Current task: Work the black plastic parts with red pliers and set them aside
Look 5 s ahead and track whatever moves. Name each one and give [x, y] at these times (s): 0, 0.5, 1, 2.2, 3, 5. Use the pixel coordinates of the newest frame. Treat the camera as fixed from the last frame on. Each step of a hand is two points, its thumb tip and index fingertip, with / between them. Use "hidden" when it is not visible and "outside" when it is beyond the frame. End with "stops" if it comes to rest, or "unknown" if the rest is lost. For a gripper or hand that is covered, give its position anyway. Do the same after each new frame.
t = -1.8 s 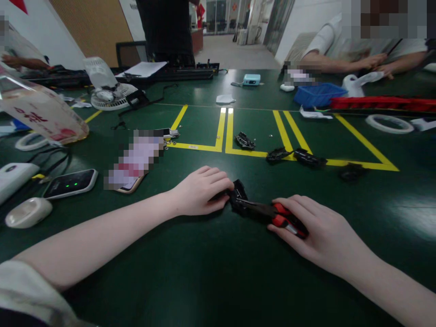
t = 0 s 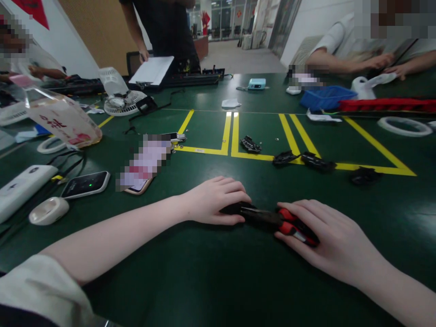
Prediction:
red-handled pliers: [279, 221] [290, 208] [288, 213] [285, 209] [289, 211] [289, 211]
black plastic part: [236, 210] [243, 211] [247, 216] [248, 219] [249, 221] [246, 218]
black plastic part: [284, 158] [284, 158] [284, 158] [284, 158] [284, 158] [297, 161]
left hand: [243, 220]/[249, 204] [242, 216]/[253, 209] [242, 220]/[251, 216] [244, 217]/[243, 216] [247, 215]/[248, 216] [248, 203]/[257, 200]
right hand: [283, 233]/[277, 207] [286, 220]/[282, 194] [287, 223]/[282, 197] [283, 218]/[281, 195] [313, 176]/[300, 168] [305, 157]/[300, 159]

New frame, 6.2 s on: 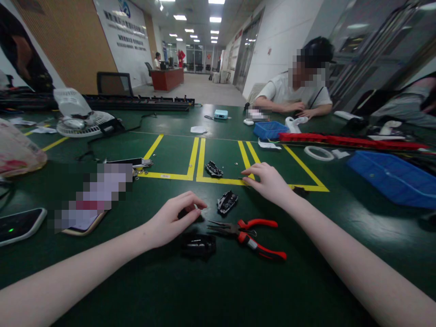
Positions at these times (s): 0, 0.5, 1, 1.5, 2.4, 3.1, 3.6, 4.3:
black plastic part: [227, 202] [227, 202] [223, 201] [223, 202] [224, 200] [226, 199] [223, 193] [217, 194]
left hand: [199, 210]/[206, 209] [199, 210]/[206, 210] [223, 204]/[234, 185] [225, 203]/[230, 194] [223, 205]/[227, 194] [223, 204]/[227, 192] [222, 196]/[222, 189] [216, 199]/[216, 189]
right hand: [245, 177]/[242, 176] [240, 176]/[237, 178] [235, 186]/[231, 187] [235, 195]/[232, 196] [232, 196]/[227, 196] [235, 190]/[229, 189] [248, 182]/[247, 184] [250, 186]/[250, 192]

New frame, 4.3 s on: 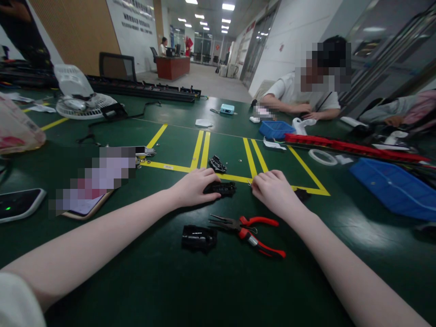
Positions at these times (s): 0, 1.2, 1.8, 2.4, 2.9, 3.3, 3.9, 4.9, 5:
black plastic part: [221, 189] [224, 187] [248, 214] [247, 213] [245, 209] [238, 192] [228, 189] [234, 205] [234, 206]
left hand: [219, 194]/[220, 184] [222, 192]/[225, 180] [251, 241]/[262, 195] [252, 242]/[259, 195] [251, 235]/[259, 194] [238, 206]/[245, 180] [229, 204]/[234, 177] [239, 223]/[248, 187] [239, 222]/[249, 188]
right hand: [254, 184]/[254, 190] [248, 190]/[248, 195] [278, 209]/[262, 208] [275, 205]/[263, 200] [266, 206]/[255, 209] [264, 179]/[261, 174] [252, 183]/[251, 188] [254, 200]/[251, 201] [251, 200]/[250, 201]

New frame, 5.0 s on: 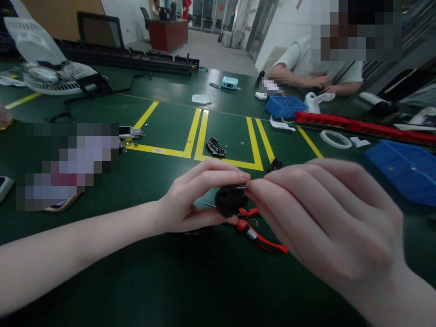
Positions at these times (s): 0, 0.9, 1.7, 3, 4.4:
red-handled pliers: [242, 222] [242, 222] [242, 222] [243, 220] [246, 232]
black plastic part: [194, 233] [194, 233] [194, 233] [190, 227] [188, 210]
black plastic part: [231, 200] [233, 195] [238, 192] [249, 169] [249, 169]
left hand: [236, 222]/[253, 178] [238, 217]/[252, 177] [239, 216]/[257, 172] [184, 234]/[198, 211] [177, 217]/[191, 207]
right hand: [254, 195]/[253, 194] [249, 189]/[244, 191] [249, 192]/[250, 180] [260, 248]/[256, 205] [260, 245]/[256, 212]

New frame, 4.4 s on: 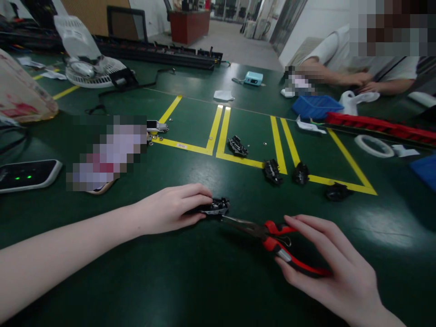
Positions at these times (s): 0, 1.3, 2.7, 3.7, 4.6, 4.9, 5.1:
red-handled pliers: [269, 236] [267, 225] [263, 224] [265, 228] [265, 235] [274, 237] [281, 232]
black plastic part: [213, 207] [216, 209] [216, 212] [217, 213] [214, 219] [223, 219] [233, 216]
left hand: [200, 212]/[214, 204] [201, 211]/[211, 209] [207, 217]/[221, 202] [207, 219]/[220, 208] [222, 241]/[234, 204] [237, 244]/[241, 229] [257, 237]/[251, 226]
right hand: [284, 251]/[284, 218] [279, 241]/[279, 212] [266, 242]/[270, 205] [271, 247]/[272, 215] [272, 249]/[272, 220] [282, 247]/[281, 217] [287, 245]/[290, 216]

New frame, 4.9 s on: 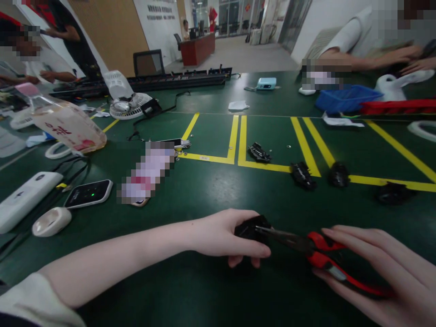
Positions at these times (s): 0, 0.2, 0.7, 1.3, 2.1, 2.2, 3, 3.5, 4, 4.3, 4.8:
red-handled pliers: [315, 250] [322, 244] [330, 240] [346, 252] [357, 267] [356, 267] [352, 271] [355, 277] [368, 262] [354, 265] [349, 268]
black plastic part: [253, 229] [265, 226] [286, 233] [303, 274] [301, 266] [300, 264] [294, 270] [291, 266] [289, 253] [289, 254] [289, 257]
left hand: [272, 255]/[274, 240] [294, 248]/[285, 237] [313, 249]/[310, 230] outside/[315, 221] outside/[333, 259] outside/[336, 258] outside/[324, 258] [331, 305]/[328, 270] [320, 283]/[326, 249] [323, 288]/[327, 253] [321, 291]/[324, 263]
right hand: [326, 262]/[319, 227] [332, 259]/[330, 226] [339, 253]/[336, 222] [350, 253]/[339, 234] [351, 258]/[349, 247] [351, 259]/[348, 248] [351, 265]/[342, 252] [359, 268]/[347, 255] [357, 254]/[359, 244] [353, 258]/[346, 247] [350, 261]/[341, 250]

